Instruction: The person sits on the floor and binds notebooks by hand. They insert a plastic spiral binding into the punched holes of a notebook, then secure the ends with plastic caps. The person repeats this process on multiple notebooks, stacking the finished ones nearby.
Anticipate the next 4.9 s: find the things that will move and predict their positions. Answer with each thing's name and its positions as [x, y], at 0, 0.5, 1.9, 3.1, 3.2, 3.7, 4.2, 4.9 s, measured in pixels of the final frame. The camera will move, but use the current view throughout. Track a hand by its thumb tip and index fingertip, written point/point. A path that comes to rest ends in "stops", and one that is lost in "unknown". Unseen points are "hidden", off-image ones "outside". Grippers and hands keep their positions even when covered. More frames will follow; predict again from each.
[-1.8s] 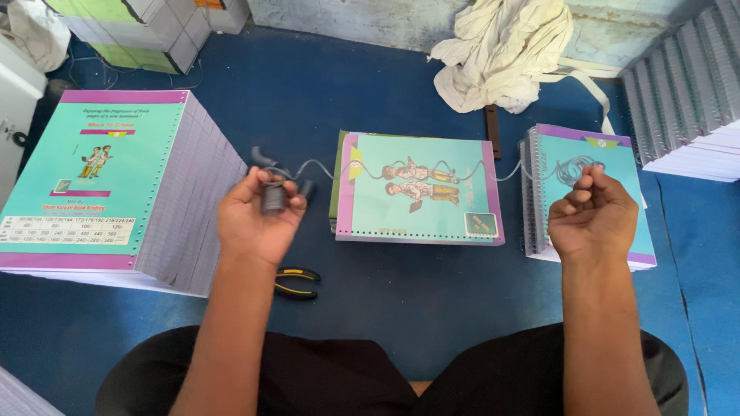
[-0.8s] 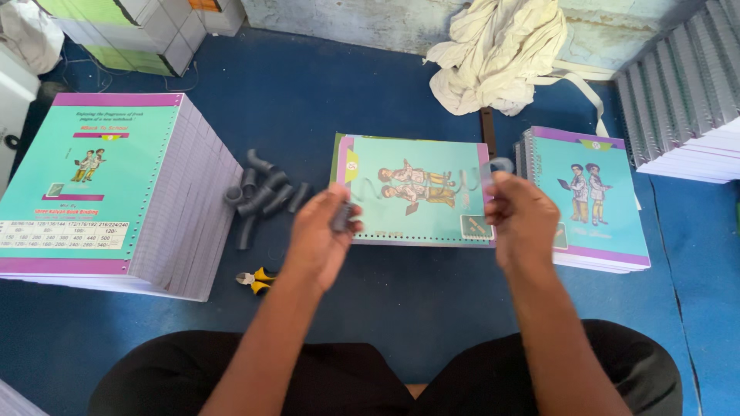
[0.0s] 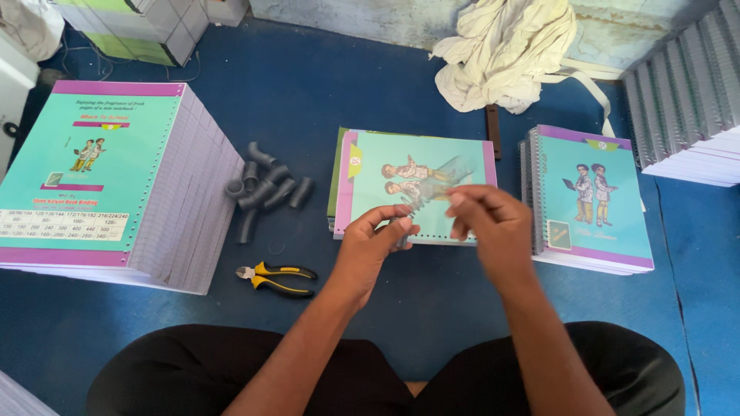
grey plastic spiral coil: [428, 192] [429, 190] [442, 208] [420, 172] [420, 173] [437, 196] [430, 193] [419, 204]
left hand: [406, 220]/[411, 213] [412, 223]/[415, 212] [412, 217]/[406, 219] [259, 189]/[245, 180] [258, 193]/[244, 183] [383, 219]/[386, 215] [401, 224]/[409, 221] [403, 223]/[407, 219]
right hand: [457, 196]/[449, 192] [428, 217]/[426, 205] [482, 189]/[477, 190] [582, 174]/[575, 180] [579, 175]/[574, 181] [483, 182]/[478, 190] [440, 202]/[441, 193] [420, 223]/[418, 208]

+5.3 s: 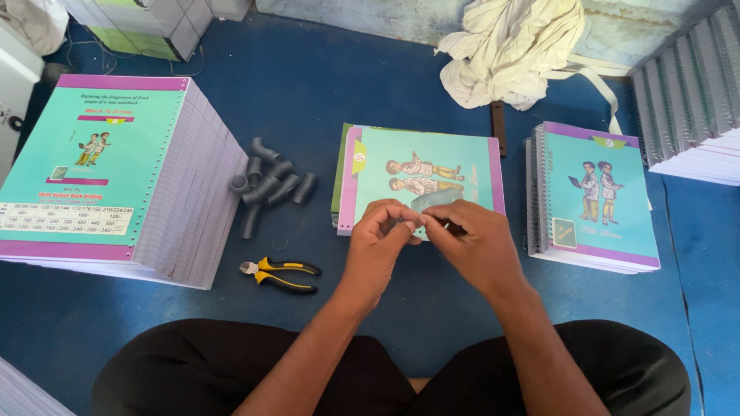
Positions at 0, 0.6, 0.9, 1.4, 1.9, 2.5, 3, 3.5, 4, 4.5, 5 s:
grey plastic spiral coil: [430, 201] [423, 202] [427, 201] [435, 198] [435, 194] [441, 171] [414, 162] [404, 170] [408, 173] [451, 166] [465, 191]
left hand: [411, 222]/[418, 219] [421, 214]/[406, 217] [404, 208]/[409, 221] [406, 213]/[414, 223] [410, 213]/[418, 221] [321, 170]/[327, 183] [185, 149]/[196, 158] [136, 156]/[144, 160] [134, 159]/[141, 160] [287, 157]/[296, 168] [403, 200]/[414, 211]
right hand: [425, 222]/[425, 210] [434, 214]/[435, 208] [439, 211]/[440, 204] [447, 209]/[446, 202] [442, 210]/[445, 203] [562, 164]/[552, 173] [616, 173]/[600, 183] [647, 192]/[634, 196] [680, 198]/[664, 201] [611, 183]/[600, 192] [506, 195]/[504, 197]

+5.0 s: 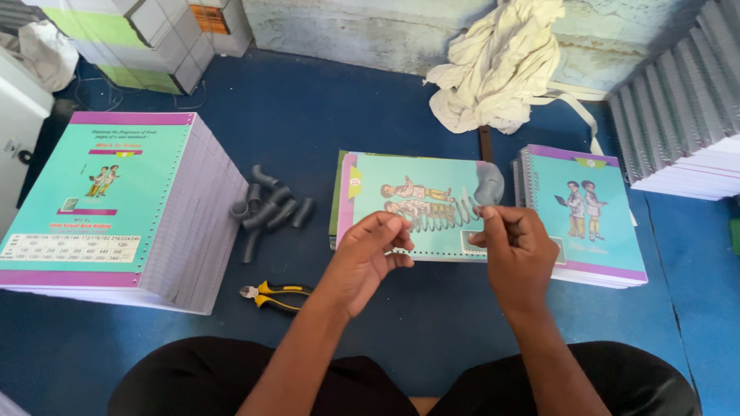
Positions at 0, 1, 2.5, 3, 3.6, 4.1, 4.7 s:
grey plastic spiral coil: [451, 211] [405, 214] [380, 250] [389, 258] [387, 263] [376, 263] [360, 250]
left hand: [392, 222]/[403, 231] [418, 207]/[415, 190] [387, 252]/[383, 244] [385, 246]/[380, 251] [385, 250]/[382, 255] [379, 225]/[383, 254] [359, 258]/[360, 239]
right hand: [490, 213]/[489, 215] [405, 256]/[407, 238] [402, 255]/[399, 249] [398, 256]/[394, 250] [403, 259]/[398, 256] [393, 270]/[387, 255] [380, 260]/[374, 258]

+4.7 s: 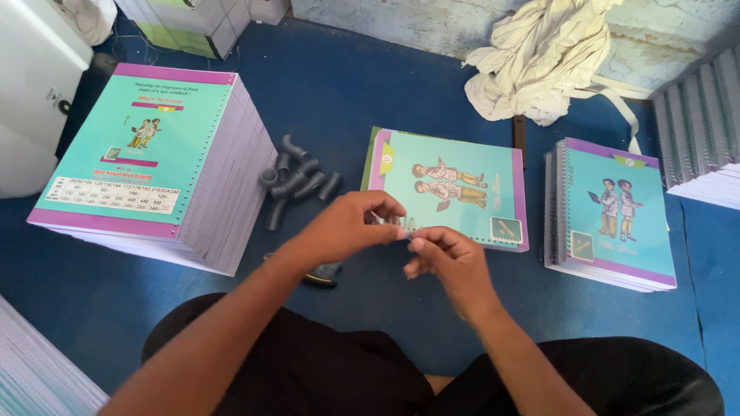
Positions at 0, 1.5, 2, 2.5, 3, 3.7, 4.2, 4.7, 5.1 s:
grey plastic spiral coil: [399, 229] [350, 232] [329, 251] [329, 250] [331, 248] [329, 246] [327, 247] [338, 242] [332, 246]
left hand: [400, 235]/[400, 218] [355, 218]/[351, 234] [369, 216]/[370, 234] [369, 216]/[372, 228] [369, 214]/[372, 226] [367, 213]/[370, 226] [368, 213]/[366, 228] [368, 212]/[369, 225] [368, 209]/[370, 223]
right hand: [418, 241]/[411, 238] [366, 235]/[357, 236] [366, 234]/[356, 238] [372, 227]/[360, 238] [371, 226]/[358, 238] [371, 224]/[355, 237] [368, 219]/[350, 230] [369, 229]/[357, 235] [371, 223]/[358, 228]

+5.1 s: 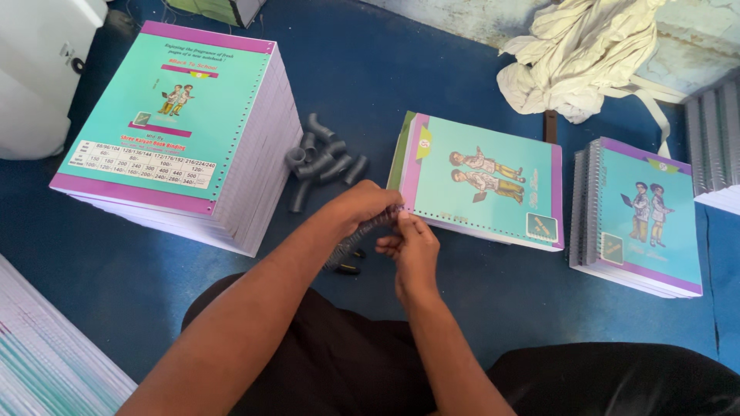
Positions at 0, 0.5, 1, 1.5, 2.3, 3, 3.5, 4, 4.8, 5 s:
left hand: [399, 199]/[399, 212] [401, 201]/[399, 214] [401, 206]/[398, 217] [407, 212]/[403, 219] [398, 210]/[393, 221] [396, 215]/[397, 225] [391, 213]/[394, 225] [400, 232]/[399, 221] [394, 234]/[392, 215] [398, 223]/[392, 222]
right hand: [405, 213]/[389, 217] [404, 212]/[389, 221] [404, 217]/[394, 223] [407, 210]/[397, 227] [401, 230]/[406, 225] [407, 230]/[405, 237] [416, 227]/[404, 234] [412, 222]/[399, 233] [409, 219]/[397, 233] [408, 218]/[394, 237]

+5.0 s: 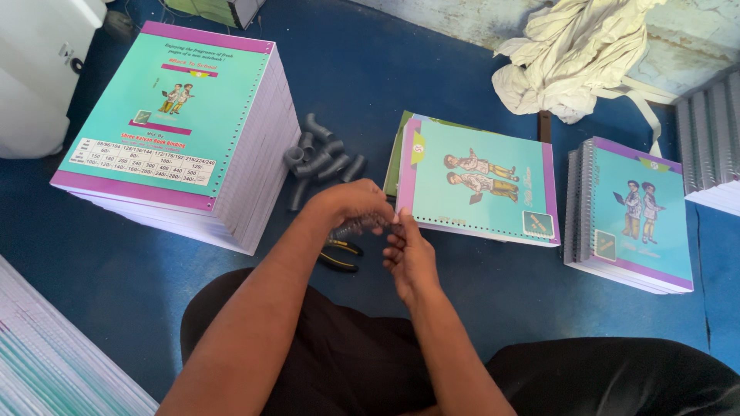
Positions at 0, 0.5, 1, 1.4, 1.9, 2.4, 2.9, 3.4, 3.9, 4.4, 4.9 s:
left hand: [395, 217]/[389, 217] [398, 212]/[387, 222] [392, 206]/[390, 225] [387, 225]/[384, 206] [387, 225]/[384, 206] [391, 206]/[389, 220] [391, 224]/[385, 201] [392, 206]/[390, 225] [394, 224]/[387, 204] [394, 206]/[390, 219] [396, 209]/[391, 220]
right hand: [405, 212]/[391, 232] [410, 212]/[402, 218] [403, 223]/[403, 217] [404, 213]/[398, 227] [411, 218]/[397, 224] [418, 211]/[393, 229] [413, 211]/[393, 225] [409, 215]/[399, 216] [413, 209]/[403, 219] [407, 221]/[406, 219] [421, 210]/[403, 223]

